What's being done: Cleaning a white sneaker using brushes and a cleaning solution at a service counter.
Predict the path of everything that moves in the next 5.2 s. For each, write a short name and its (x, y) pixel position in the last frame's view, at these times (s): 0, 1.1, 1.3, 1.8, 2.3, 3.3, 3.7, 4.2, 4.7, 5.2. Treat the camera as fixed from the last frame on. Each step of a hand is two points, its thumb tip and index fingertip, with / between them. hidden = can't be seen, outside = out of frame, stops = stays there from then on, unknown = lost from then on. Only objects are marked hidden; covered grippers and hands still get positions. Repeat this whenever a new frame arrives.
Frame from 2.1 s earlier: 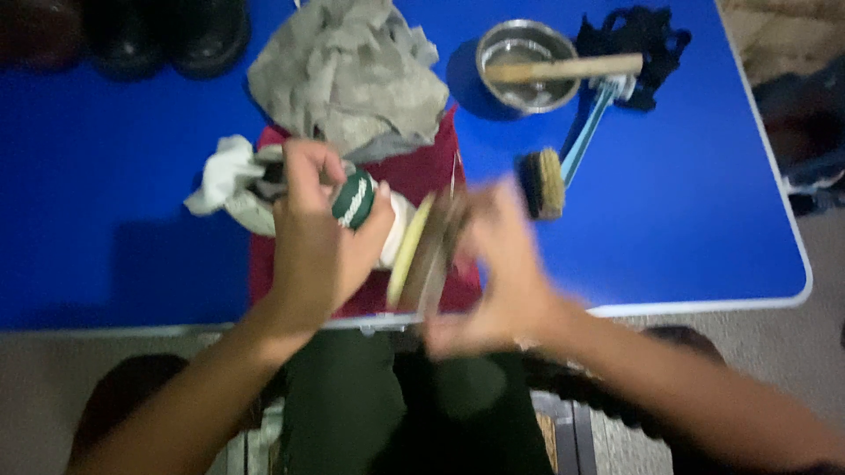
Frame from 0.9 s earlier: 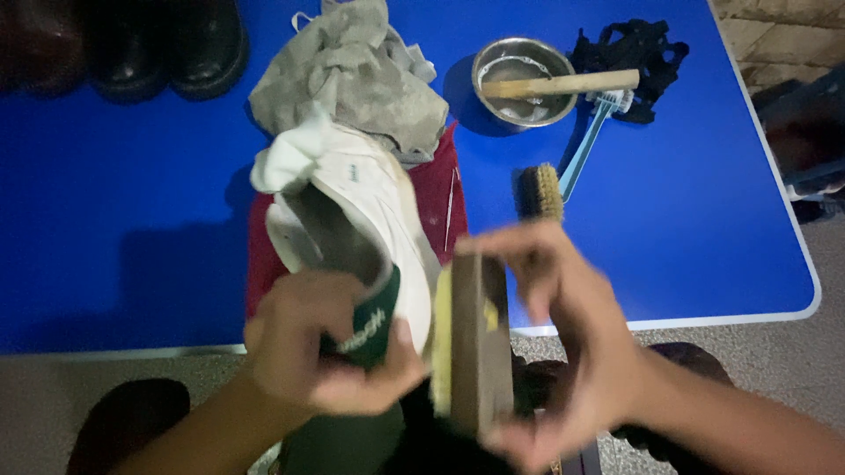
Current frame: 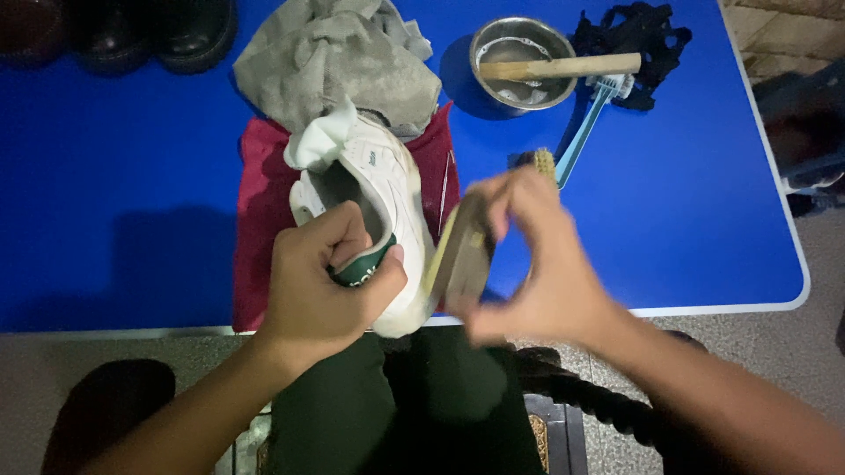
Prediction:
white Reebok sneaker: (370, 218) (366, 213) (367, 211) (365, 226) (370, 193) (374, 197) (372, 196) (376, 203) (378, 196) (387, 198)
wooden block brush with yellow bristles: (461, 253) (450, 225) (444, 227) (425, 252) (440, 220) (422, 274) (428, 236) (435, 217) (445, 197) (449, 193)
left hand: (395, 256)/(333, 273) (388, 250)/(350, 249) (374, 260)/(352, 221) (416, 265)/(375, 224) (391, 229)/(387, 200) (404, 207)/(394, 191) (394, 217)/(394, 188) (400, 204)/(389, 193) (403, 199)/(394, 185) (405, 219)/(394, 218)
right hand: (456, 320)/(500, 252) (455, 269)/(496, 217) (451, 258)/(485, 212) (437, 305)/(453, 247) (433, 267)/(477, 226) (418, 343)/(451, 269) (414, 293)/(455, 233) (424, 263)/(473, 214) (427, 238)/(488, 197) (429, 227)/(485, 195)

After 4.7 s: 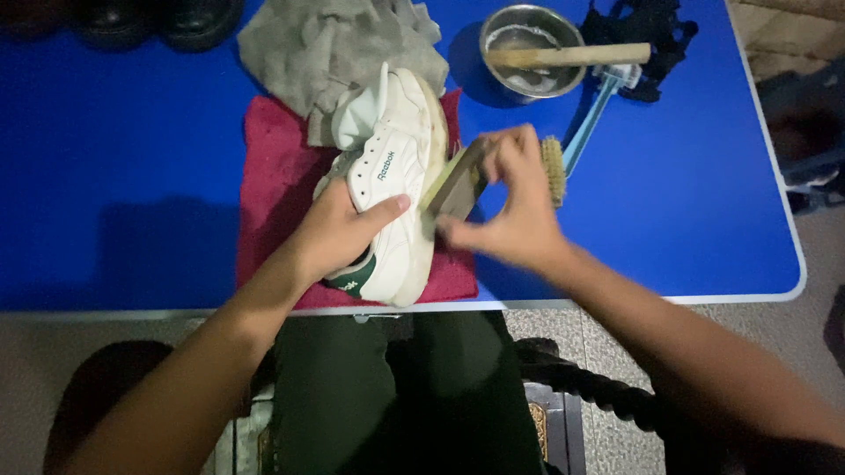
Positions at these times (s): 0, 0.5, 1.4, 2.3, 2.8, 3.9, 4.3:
wooden block brush with yellow bristles: (456, 183) (460, 179) (474, 168) (437, 246) (429, 254) (424, 302) (443, 248)
left hand: (413, 185)/(401, 172) (414, 206)/(402, 205) (415, 202)/(409, 206) (408, 191)/(404, 201) (409, 195)/(402, 192) (422, 195)/(413, 190) (412, 190)/(401, 196)
right hand: (437, 224)/(499, 184) (438, 214)/(496, 181) (449, 187)/(510, 166) (434, 290)/(478, 244) (425, 328)/(460, 250) (419, 364)/(435, 299) (438, 309)/(462, 250)

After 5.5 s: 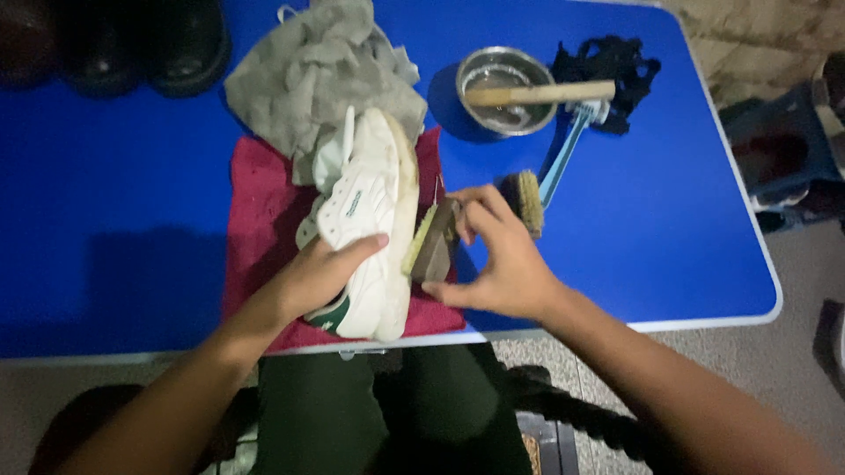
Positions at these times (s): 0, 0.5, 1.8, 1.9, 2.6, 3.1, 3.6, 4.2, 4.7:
white Reebok sneaker: (363, 219) (360, 220) (367, 219) (369, 220) (372, 219) (368, 216) (315, 189) (302, 216) (311, 217)
wooden block brush with yellow bristles: (433, 241) (428, 241) (418, 285) (420, 283) (423, 285) (453, 279) (431, 265) (427, 245) (434, 258)
left hand: (387, 226)/(371, 214) (381, 234)/(376, 204) (401, 229)/(391, 218) (402, 256)/(388, 234) (362, 329)/(361, 307) (380, 275)/(347, 285) (379, 252)/(367, 221) (377, 245)/(365, 224) (387, 262)/(374, 238)
right hand: (425, 289)/(470, 247) (430, 251)/(469, 229) (430, 335)/(445, 289) (430, 335)/(451, 285) (423, 334)/(452, 276) (451, 344)/(500, 279) (424, 334)/(474, 276) (418, 297)/(476, 249) (435, 318)/(477, 257)

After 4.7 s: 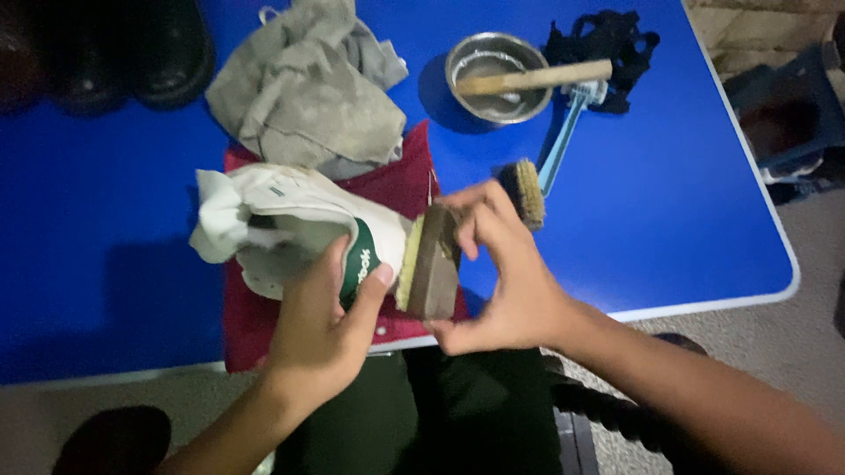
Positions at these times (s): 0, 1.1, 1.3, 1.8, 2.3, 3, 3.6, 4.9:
white Reebok sneaker: (304, 228) (285, 239) (285, 236) (294, 239) (280, 254) (277, 255) (289, 254) (288, 256)
wooden block brush with yellow bristles: (429, 263) (424, 244) (420, 257) (435, 242) (427, 252) (412, 281) (427, 261) (424, 292)
left hand: (383, 269)/(370, 244) (377, 255)/(353, 251) (382, 262)/(356, 271) (374, 256)/(338, 218) (370, 253)/(339, 261) (373, 256)/(346, 268) (373, 254)/(346, 267) (402, 279)/(370, 275)
right hand: (434, 323)/(473, 259) (415, 300)/(464, 246) (420, 313)/(456, 254) (425, 307)/(481, 245) (422, 322)/(474, 258) (413, 351)/(452, 283) (425, 324)/(465, 262) (424, 357)/(462, 286)

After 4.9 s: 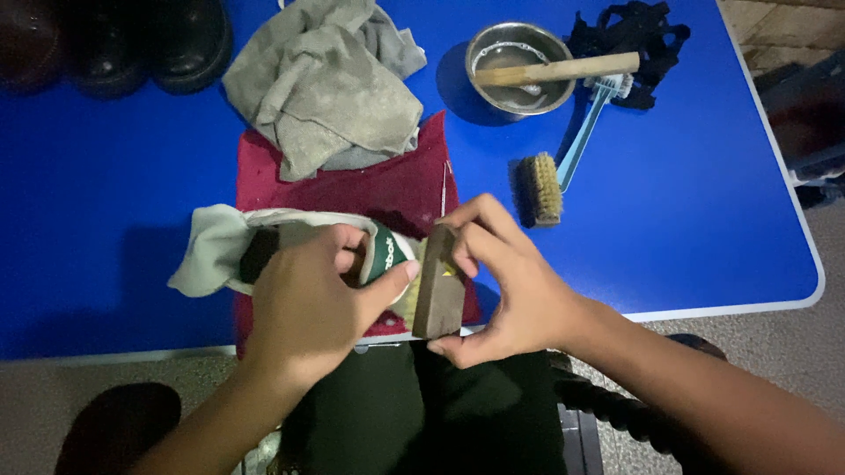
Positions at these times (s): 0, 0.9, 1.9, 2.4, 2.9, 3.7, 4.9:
white Reebok sneaker: (297, 240) (347, 228) (349, 233) (349, 239) (346, 233) (337, 223) (302, 223)
wooden block brush with yellow bristles: (434, 281) (502, 223) (476, 282) (472, 312) (469, 296) (477, 257) (468, 289)
left hand: (413, 267)/(380, 262) (397, 277)/(388, 273) (420, 288)/(413, 283) (431, 303)/(421, 297) (425, 292)/(421, 293) (406, 267)/(416, 242) (296, 236)/(298, 255)
right hand: (433, 347)/(475, 277) (492, 303)/(568, 238) (464, 368)/(531, 284) (467, 378)/(493, 314) (471, 366)/(498, 298) (470, 321)/(534, 255) (492, 316)/(468, 256)

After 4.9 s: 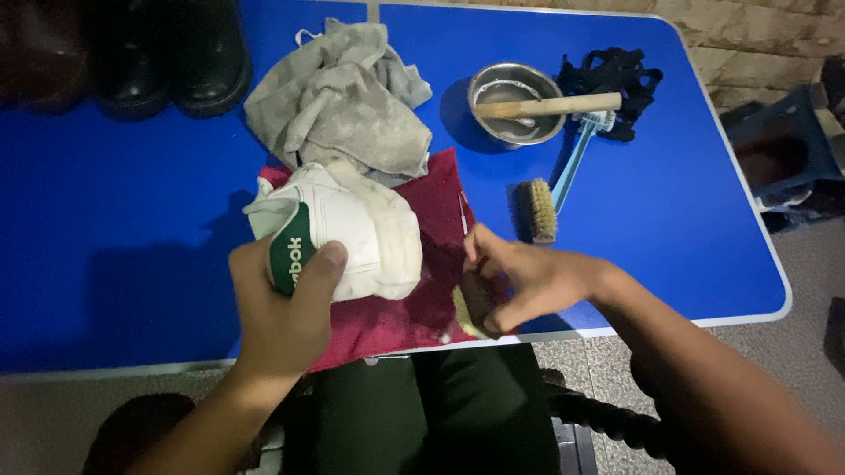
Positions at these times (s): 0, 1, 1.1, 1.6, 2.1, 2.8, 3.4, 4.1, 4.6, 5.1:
white Reebok sneaker: (339, 235) (360, 242) (363, 246) (352, 241) (329, 237) (332, 245) (313, 234) (309, 225) (312, 219) (354, 237)
wooden block brush with yellow bristles: (477, 301) (477, 310) (478, 311) (499, 268) (468, 267) (487, 243) (494, 242) (491, 233) (480, 258) (492, 272)
left hand: (336, 246)/(333, 264) (358, 255)/(341, 294) (355, 265)/(338, 298) (408, 282)/(375, 305) (412, 275)/(377, 291) (425, 294)/(397, 311) (442, 310)/(400, 330) (453, 300)/(409, 327) (447, 314)/(403, 326) (429, 339)/(386, 339)
right hand: (500, 326)/(476, 271) (491, 323)/(478, 279) (492, 323)/(477, 278) (501, 353)/(577, 260) (461, 340)/(484, 217) (473, 281)/(529, 230) (484, 279)/(540, 233) (469, 262)/(530, 225) (480, 297)/(525, 246) (497, 338)/(541, 256)

